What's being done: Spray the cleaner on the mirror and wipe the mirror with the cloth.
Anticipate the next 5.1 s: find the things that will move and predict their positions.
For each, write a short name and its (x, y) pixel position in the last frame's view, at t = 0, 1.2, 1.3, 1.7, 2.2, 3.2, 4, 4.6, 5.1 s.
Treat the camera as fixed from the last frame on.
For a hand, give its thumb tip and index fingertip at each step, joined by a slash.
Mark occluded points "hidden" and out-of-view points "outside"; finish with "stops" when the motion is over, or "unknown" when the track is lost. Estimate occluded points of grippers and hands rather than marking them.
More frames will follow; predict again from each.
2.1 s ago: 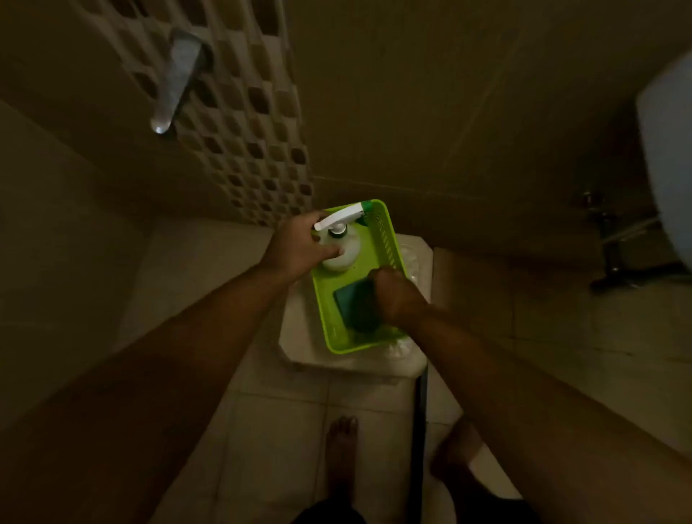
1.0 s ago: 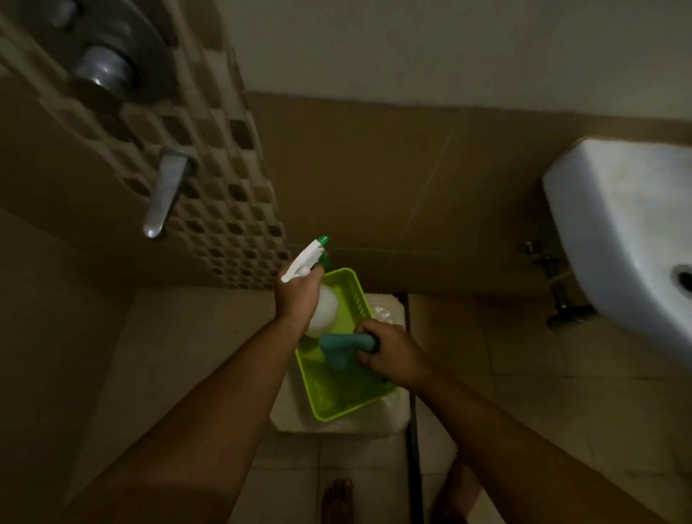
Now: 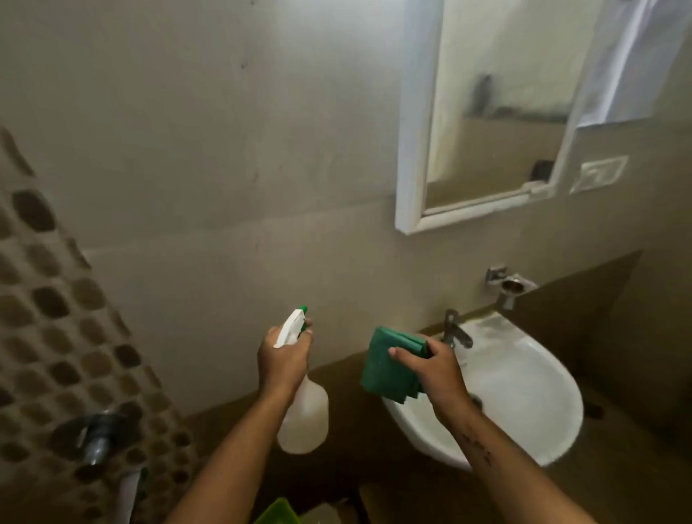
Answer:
translucent spray bottle with white and green nozzle: (299, 393) (504, 23) (508, 21) (538, 19) (564, 29) (400, 23) (437, 13) (422, 27) (455, 57)
folded green cloth: (394, 364) outside outside outside outside outside outside outside outside
left hand: (307, 329)/(301, 324) outside outside outside outside outside outside outside outside
right hand: (392, 352)/(398, 345) outside outside outside outside outside outside outside outside

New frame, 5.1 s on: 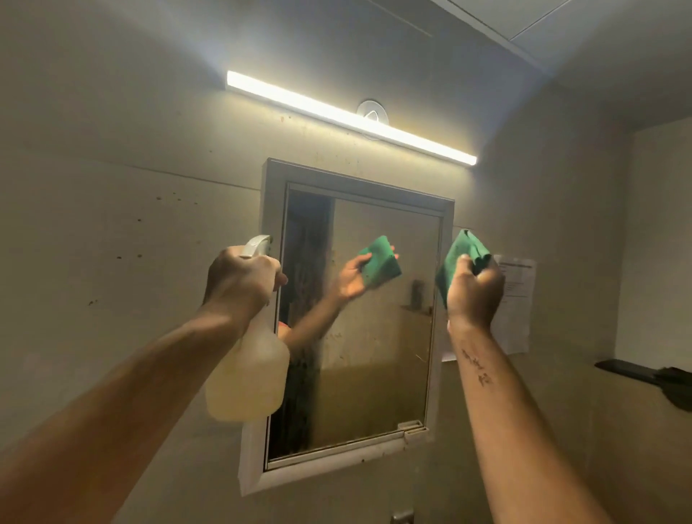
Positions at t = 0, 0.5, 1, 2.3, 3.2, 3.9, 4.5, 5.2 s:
translucent spray bottle with white and green nozzle: (250, 346) (258, 377) (311, 370) (251, 339) (248, 338) (217, 339) (210, 360) (235, 434)
folded green cloth: (462, 264) (478, 276) (475, 270) (399, 268) (423, 273) (323, 270) (353, 288) (447, 343)
left hand: (267, 260)/(276, 265) (290, 299)/(298, 309) (340, 291)/(345, 300) (274, 259)/(281, 264) (269, 265)/(283, 271) (243, 262)/(254, 269) (237, 272)/(236, 272) (275, 352)/(263, 332)
right hand: (469, 258)/(463, 253) (491, 268)/(487, 262) (485, 262)/(479, 257) (386, 257)/(407, 246) (418, 279)/(417, 252) (303, 277)/(317, 244) (365, 278)/(358, 273) (456, 325)/(450, 325)

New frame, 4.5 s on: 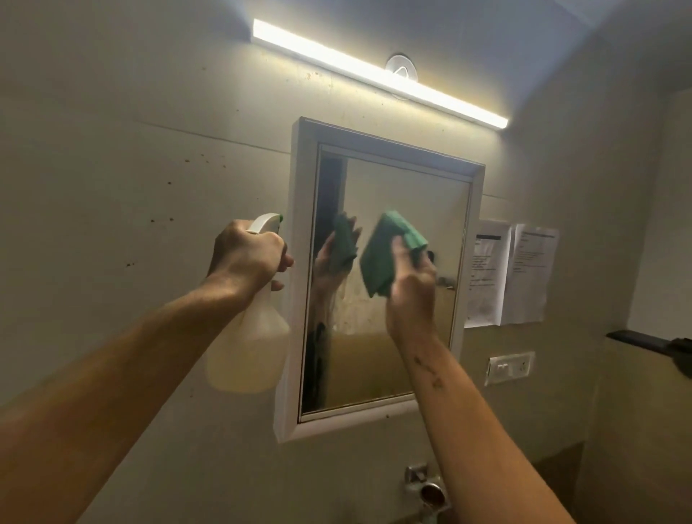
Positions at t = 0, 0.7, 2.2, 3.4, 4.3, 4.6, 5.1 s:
translucent spray bottle with white and green nozzle: (251, 320) (277, 388) (317, 340) (271, 338) (252, 391) (269, 444) (302, 469)
folded green cloth: (390, 252) (478, 308) (456, 285) (453, 280) (380, 298) (466, 342) (507, 391)
left hand: (274, 235)/(271, 236) (312, 314)/(299, 294) (342, 269)/(345, 270) (296, 272)/(300, 266) (287, 315)/(293, 309) (302, 362)/(301, 354) (325, 385)/(321, 377)
right hand: (402, 243)/(395, 237) (488, 291)/(482, 291) (443, 281)/(457, 269) (446, 285)/(456, 262) (389, 291)/(385, 284) (475, 330)/(471, 327) (518, 379)/(515, 373)

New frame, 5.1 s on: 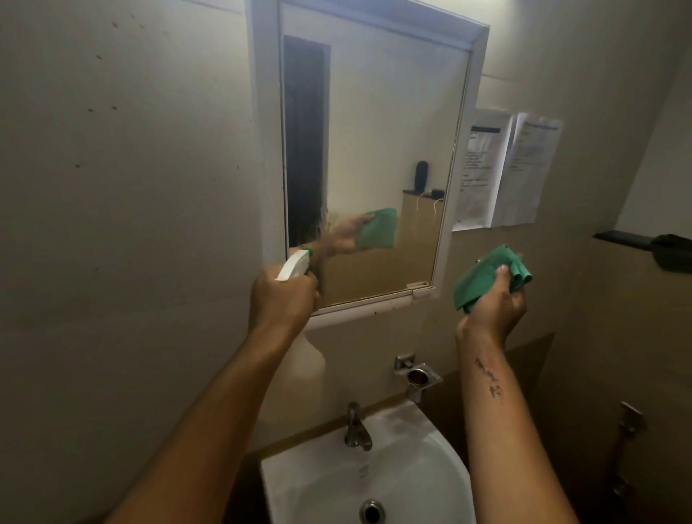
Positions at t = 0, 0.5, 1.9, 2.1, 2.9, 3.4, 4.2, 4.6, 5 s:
translucent spray bottle with white and green nozzle: (291, 353) (335, 337) (216, 330) (223, 330) (265, 330) (214, 347) (248, 400) (292, 404) (335, 389)
folded green cloth: (490, 278) (488, 266) (309, 227) (305, 245) (428, 233) (373, 244) (416, 293) (449, 302) (468, 298)
left hand: (308, 280)/(305, 273) (354, 266)/(344, 255) (243, 265)/(252, 254) (251, 265)/(259, 255) (290, 267)/(291, 255) (238, 273)/(246, 266) (279, 321)/(279, 312) (313, 331)/(307, 322) (353, 318)/(345, 313)
right hand: (502, 266)/(500, 260) (500, 256)/(494, 250) (289, 233)/(299, 200) (290, 263)/(288, 232) (423, 244)/(429, 221) (366, 251)/(386, 233) (423, 280)/(423, 277) (456, 291)/(456, 285) (475, 287)/(473, 281)

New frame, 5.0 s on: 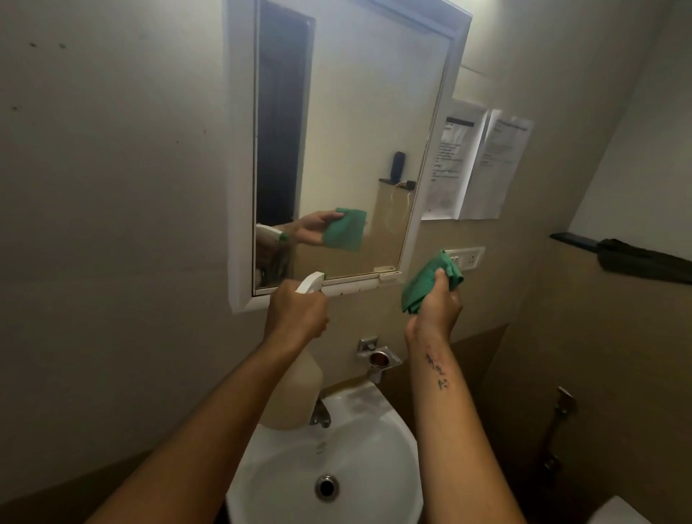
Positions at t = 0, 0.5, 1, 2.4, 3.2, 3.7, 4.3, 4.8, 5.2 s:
translucent spray bottle with white and green nozzle: (295, 364) (336, 335) (198, 327) (213, 333) (194, 340) (153, 352) (201, 408) (242, 413) (293, 381)
folded green cloth: (430, 282) (437, 284) (390, 239) (369, 280) (376, 251) (290, 263) (388, 295) (412, 304) (416, 310)
left hand: (318, 295)/(311, 290) (358, 276)/(354, 265) (234, 263)/(233, 248) (245, 266)/(247, 252) (227, 270)/(235, 258) (185, 278)/(195, 265) (231, 329)/(235, 322) (279, 350)/(281, 352) (324, 321)/(323, 321)
right hand: (437, 271)/(437, 265) (445, 275)/(443, 273) (381, 244)/(396, 234) (376, 296)/(356, 273) (371, 264)/(383, 243) (278, 280)/(296, 253) (397, 289)/(401, 283) (423, 300)/(426, 290) (425, 306)/(429, 298)

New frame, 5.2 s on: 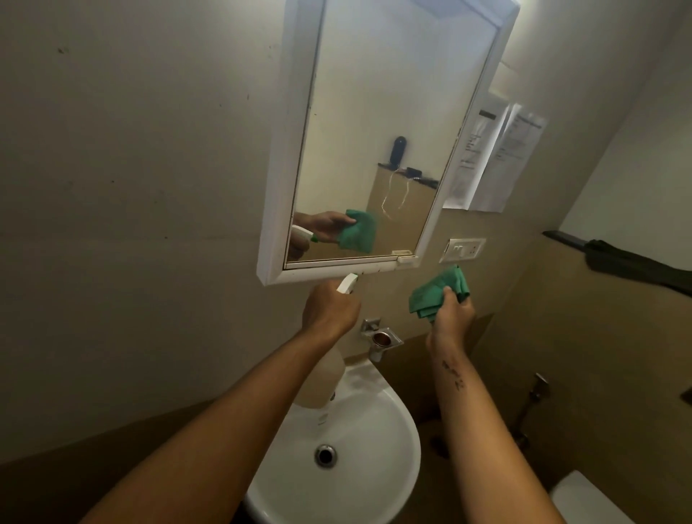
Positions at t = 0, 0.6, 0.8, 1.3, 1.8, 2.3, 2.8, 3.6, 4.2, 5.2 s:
translucent spray bottle with white and green nozzle: (325, 352) (356, 323) (337, 317) (297, 318) (256, 323) (196, 336) (166, 349) (239, 65) (241, 196) (209, 204)
folded green cloth: (438, 293) (441, 274) (434, 247) (415, 260) (373, 254) (315, 262) (280, 268) (382, 194) (371, 214) outside
left hand: (357, 297)/(354, 297) (387, 278)/(386, 272) (371, 270)/(369, 261) (337, 267)/(337, 258) (298, 267)/(300, 257) (230, 271)/(236, 261) (201, 277)/(210, 266) outside (270, 93)/(282, 104) (238, 113)/(254, 115)
right hand: (448, 289)/(450, 282) (449, 271)/(452, 265) (435, 248)/(438, 241) (415, 260)/(418, 255) (364, 264)/(372, 250) (304, 275)/(323, 257) (264, 282)/(287, 260) (393, 191)/(396, 184) (380, 209)/(387, 204) outside

